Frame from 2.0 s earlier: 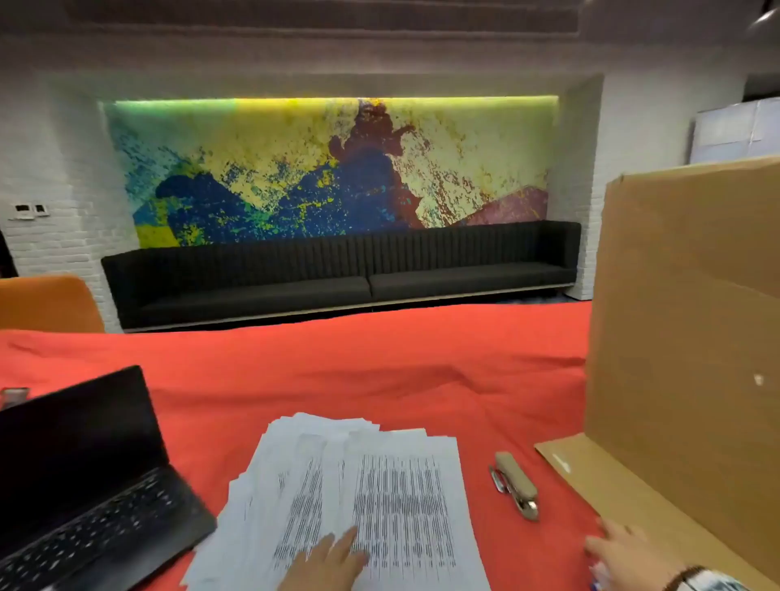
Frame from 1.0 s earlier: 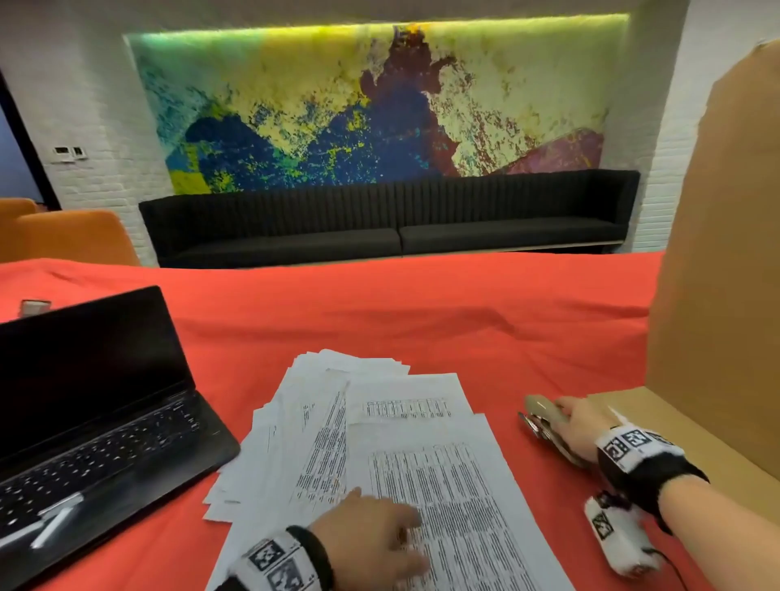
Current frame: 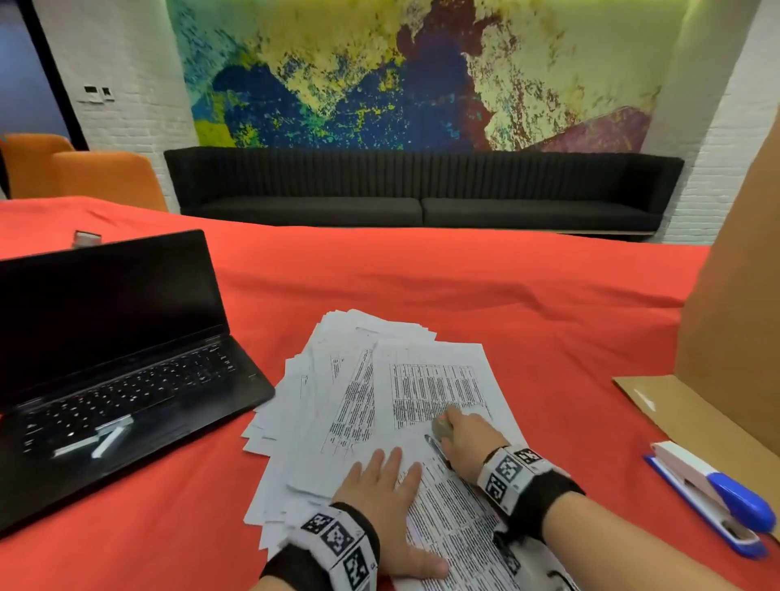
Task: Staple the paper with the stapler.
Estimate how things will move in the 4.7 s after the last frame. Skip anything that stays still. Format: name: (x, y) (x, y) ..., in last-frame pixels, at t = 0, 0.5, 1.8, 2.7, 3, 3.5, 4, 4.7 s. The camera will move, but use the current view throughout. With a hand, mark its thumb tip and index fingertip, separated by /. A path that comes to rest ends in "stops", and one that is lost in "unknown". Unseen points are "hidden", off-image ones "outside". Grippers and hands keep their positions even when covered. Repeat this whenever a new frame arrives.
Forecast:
beige stapler: (442, 436) (439, 428) (409, 425) (457, 533) (435, 501) (314, 518) stops
set of printed sheets: (457, 518) (457, 538) (422, 511) outside stops
left hand: (445, 567)/(422, 458) (432, 573)/(422, 459) (401, 561)/(389, 444) (396, 517)/(401, 519) (230, 571)/(239, 584) outside outside (336, 468)/(341, 438)
right hand: (443, 433)/(442, 420) (441, 415)/(445, 407) (405, 412)/(407, 410) (459, 562)/(441, 530) (425, 503)/(416, 477) outside/(184, 560) (214, 579)/(210, 553) (445, 508)/(438, 480)

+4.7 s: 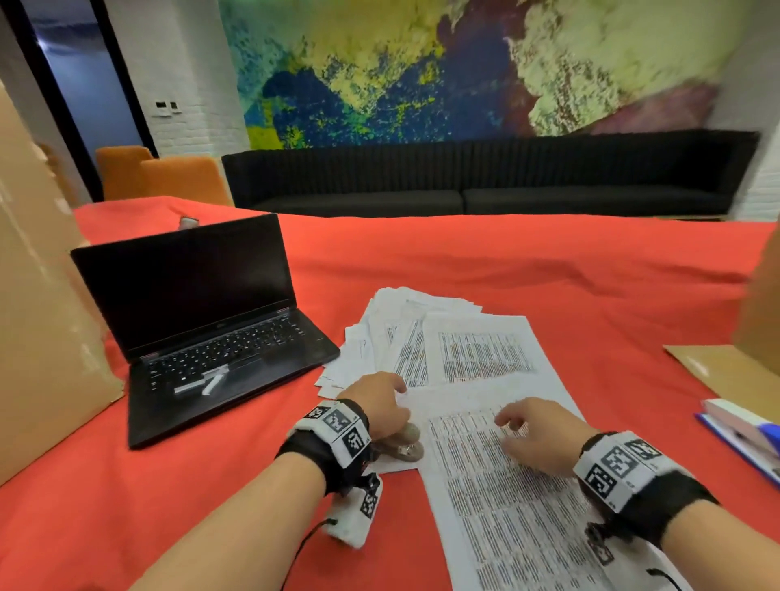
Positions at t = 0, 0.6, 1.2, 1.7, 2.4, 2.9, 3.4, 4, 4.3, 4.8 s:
beige stapler: (397, 444) (457, 360) (625, 366) (625, 366) hidden hidden (606, 368) (714, 298) (691, 314) (588, 383)
set of printed sheets: (512, 487) (512, 487) (536, 478) (562, 463) (637, 416) (620, 407) (531, 365) (521, 370) (523, 380) (527, 377)
left hand: (401, 406)/(402, 385) (357, 390)/(364, 385) (439, 420)/(431, 403) (461, 423)/(454, 416) (528, 305)/(487, 269) (505, 322)/(496, 296) (454, 303)/(456, 276) (446, 310)/(450, 285) (436, 310)/(436, 285) (449, 308)/(452, 287)
right hand: (498, 438)/(491, 420) (464, 377)/(471, 387) (588, 388)/(592, 373) (596, 420)/(597, 417) (682, 330)/(726, 286) (679, 387)/(693, 345) (595, 377)/(620, 362) (685, 278)/(671, 269) (646, 319)/(653, 306) (597, 383)/(596, 377)

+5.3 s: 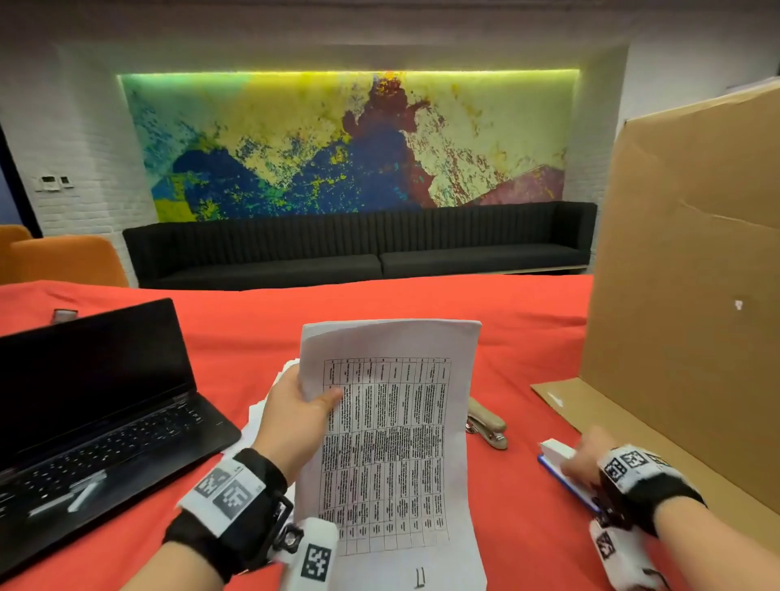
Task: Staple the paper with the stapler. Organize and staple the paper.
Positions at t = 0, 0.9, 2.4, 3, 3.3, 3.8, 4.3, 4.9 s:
beige stapler: (485, 423) (485, 423) (485, 423) (485, 423) (485, 423) (468, 412) (460, 417) (422, 492)
blue and white stapler: (570, 472) (432, 448) (236, 287) (363, 499) (475, 459) hidden hidden (538, 468)
set of printed sheets: (388, 451) (363, 444) (364, 494) outside (124, 554) stops
set of printed sheets: hidden hidden hidden (360, 451) (360, 451) (378, 439) (377, 472) (387, 520)
left hand: (336, 390)/(336, 369) (302, 390)/(289, 369) (285, 425)/(291, 401) (94, 521)/(55, 482) (282, 483)/(280, 460) (335, 495)/(333, 499) (368, 511)/(353, 477) (365, 576)/(359, 487)
right hand: (560, 466)/(578, 469) (441, 463)/(433, 414) (238, 258)/(268, 270) (353, 482)/(379, 485) (470, 470)/(484, 449) (464, 422)/(470, 402) (456, 409)/(462, 402) (423, 501)/(416, 468)

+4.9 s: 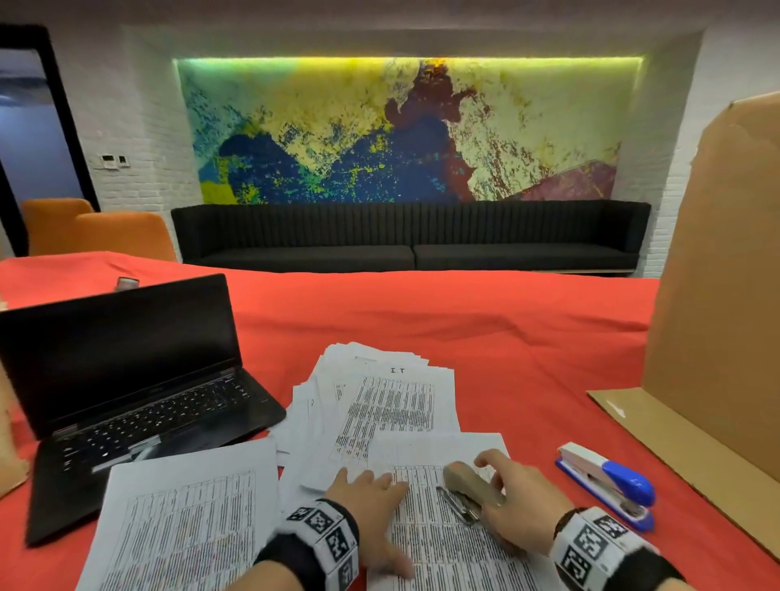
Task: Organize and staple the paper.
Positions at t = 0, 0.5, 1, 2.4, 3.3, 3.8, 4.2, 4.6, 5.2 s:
beige stapler: (472, 491) (427, 449) (467, 444) (389, 473) outside outside (478, 517) (508, 407) (532, 406)
set of printed sheets: (445, 518) (435, 504) (446, 506) (422, 532) (422, 532) (422, 532) (422, 532) (461, 515) (466, 534)
left hand: (417, 572)/(408, 479) (413, 534)/(401, 454) (422, 516)/(391, 474) (374, 503)/(375, 493) outside outside (348, 496)/(338, 477) (390, 466)/(374, 465) (401, 490)/(375, 485)
right hand: (479, 502)/(470, 466) (429, 446)/(434, 445) (471, 448)/(471, 445) (371, 492)/(371, 476) outside (256, 549)/(262, 538) (474, 485)/(487, 515) (506, 426)/(514, 412) (489, 508)/(493, 485)

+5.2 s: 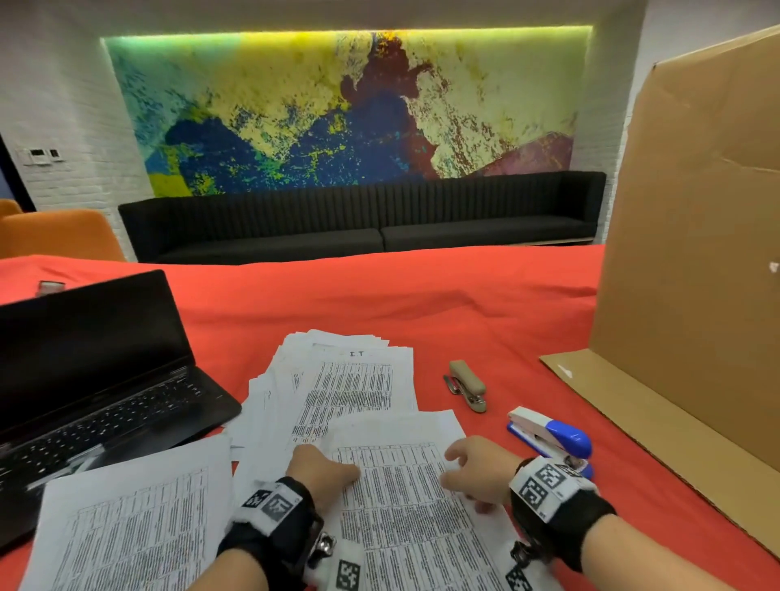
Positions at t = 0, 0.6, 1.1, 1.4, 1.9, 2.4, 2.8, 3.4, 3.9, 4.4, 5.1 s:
blue and white stapler: (551, 440) (537, 444) (560, 438) (537, 387) (524, 434) (598, 380) (522, 390) (514, 210) (299, 211) (389, 411) (489, 419)
set of printed sheets: (412, 506) (412, 493) (420, 473) (433, 383) (420, 414) (407, 426) (410, 421) (404, 430) (417, 444) (188, 515) (150, 505)
set of printed sheets marked IT: (351, 388) (351, 388) (351, 388) (351, 388) (351, 388) (351, 388) (351, 388) (351, 388) (351, 388) (351, 388) (352, 412)
left hand: (356, 471)/(332, 469) (367, 450)/(359, 443) (346, 398)/(343, 389) (371, 311)/(361, 295) (365, 364)/(337, 341) (345, 355)/(343, 339) (353, 351)/(342, 329) (343, 382)/(347, 361) (342, 393)/(344, 370) (101, 499)/(99, 490) (328, 492)/(333, 451)
right hand: (441, 478)/(448, 455) (528, 436)/(545, 442) (538, 453)/(511, 407) (521, 402)/(499, 359) (519, 442)/(500, 412) (554, 405)/(554, 368) (504, 431)/(482, 365) (434, 230)/(504, 176) (290, 223)/(326, 217) (381, 390)/(398, 406) (474, 397)/(497, 391)

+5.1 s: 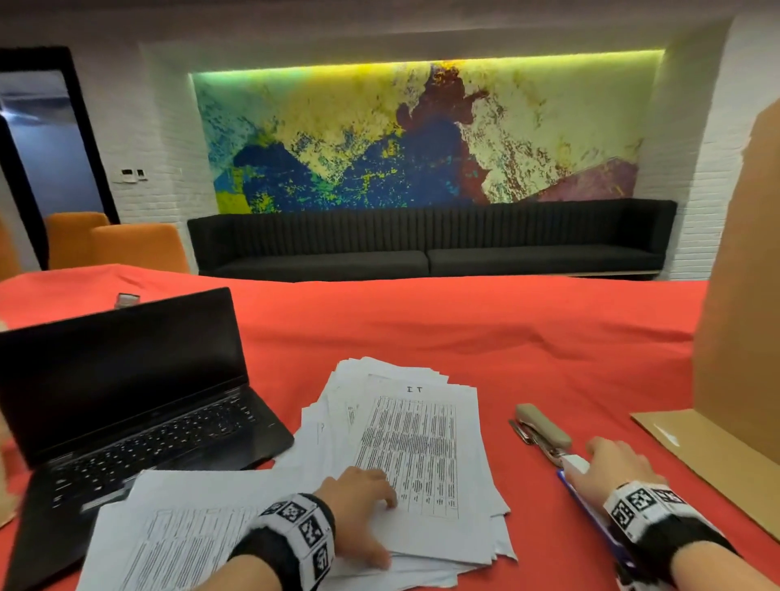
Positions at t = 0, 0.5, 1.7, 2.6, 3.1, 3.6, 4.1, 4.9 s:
beige stapler: (541, 433) (520, 420) (511, 535) (474, 528) (456, 548) (433, 541) (432, 532) (430, 528)
blue and white stapler: (587, 494) hidden (605, 504) stops
set of printed sheets marked IT: (412, 457) (421, 446) outside outside outside outside (444, 564) (447, 545)
left hand: (390, 558)/(394, 506) (394, 502)/(396, 509) (390, 574)/(363, 502) (388, 534)/(383, 505) outside/(404, 509) outside/(405, 509) outside/(402, 509) (398, 560)/(401, 505)
right hand: (561, 460)/(587, 454) (520, 420)/(529, 414) (530, 532)/(513, 503) (494, 529)/(481, 488) (460, 551)/(459, 540) (437, 538)/(443, 535) (424, 522)/(441, 537) (424, 503)/(433, 523)

